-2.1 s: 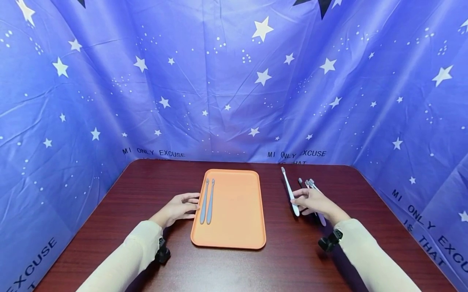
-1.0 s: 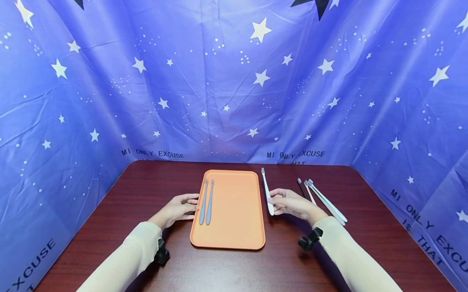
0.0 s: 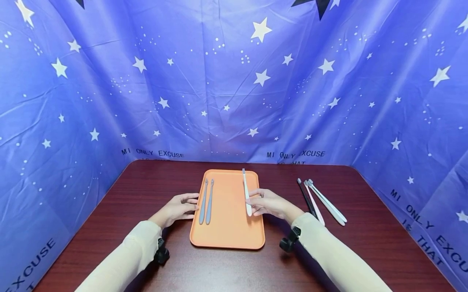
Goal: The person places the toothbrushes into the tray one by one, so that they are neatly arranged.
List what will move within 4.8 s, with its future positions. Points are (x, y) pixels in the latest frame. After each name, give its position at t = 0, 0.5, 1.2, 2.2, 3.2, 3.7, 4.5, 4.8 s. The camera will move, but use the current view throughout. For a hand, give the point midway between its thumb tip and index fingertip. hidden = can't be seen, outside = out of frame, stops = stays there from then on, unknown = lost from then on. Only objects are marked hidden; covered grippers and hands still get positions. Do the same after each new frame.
white toothbrush: (246, 193) (238, 197) (224, 202) (219, 202) stops
right hand: (250, 200) (240, 204) (226, 210) (221, 209) stops

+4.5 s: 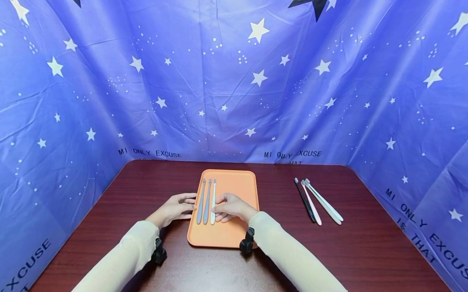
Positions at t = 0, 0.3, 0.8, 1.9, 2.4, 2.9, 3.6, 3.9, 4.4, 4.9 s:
right hand: (216, 208) (216, 208) (216, 208) (220, 207) (228, 205) (241, 204) (257, 204) (268, 204) (285, 203) (303, 203)

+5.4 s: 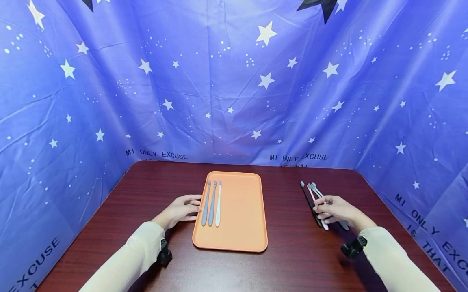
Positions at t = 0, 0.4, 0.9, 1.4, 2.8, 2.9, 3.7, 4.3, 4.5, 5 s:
black toothbrush: (312, 204) (311, 203) (307, 204) (306, 204) (302, 202) (301, 202) (292, 198) (279, 196) (275, 196) (264, 196)
right hand: (320, 208) (321, 210) (316, 211) (314, 213) (308, 212) (307, 210) (296, 205) (284, 204) (279, 204) (267, 204)

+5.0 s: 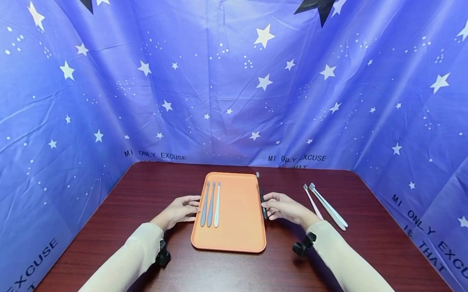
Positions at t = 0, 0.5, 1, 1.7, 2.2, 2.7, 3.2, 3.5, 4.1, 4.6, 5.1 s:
black toothbrush: (262, 196) (248, 199) (237, 202) (228, 205) (225, 204) stops
right hand: (266, 204) (252, 207) (240, 209) (230, 213) (228, 211) stops

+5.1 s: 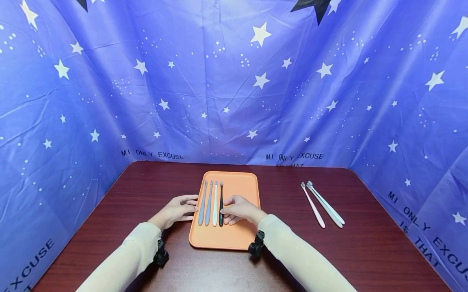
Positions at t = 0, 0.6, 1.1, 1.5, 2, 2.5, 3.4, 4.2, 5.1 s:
right hand: (225, 210) (231, 210) (248, 204) (264, 204) (287, 203) (305, 201) (322, 208) (320, 211) (316, 213)

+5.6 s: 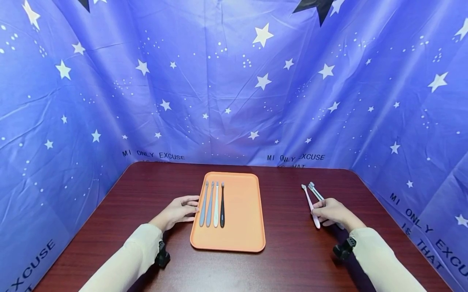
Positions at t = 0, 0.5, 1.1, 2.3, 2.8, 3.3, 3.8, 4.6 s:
pink toothbrush: (311, 206) (309, 205) (299, 200) (270, 200) (259, 200) (248, 200) (239, 204) (231, 206)
right hand: (317, 213) (316, 212) (303, 207) (274, 206) (262, 207) (251, 207) (242, 210) (233, 212)

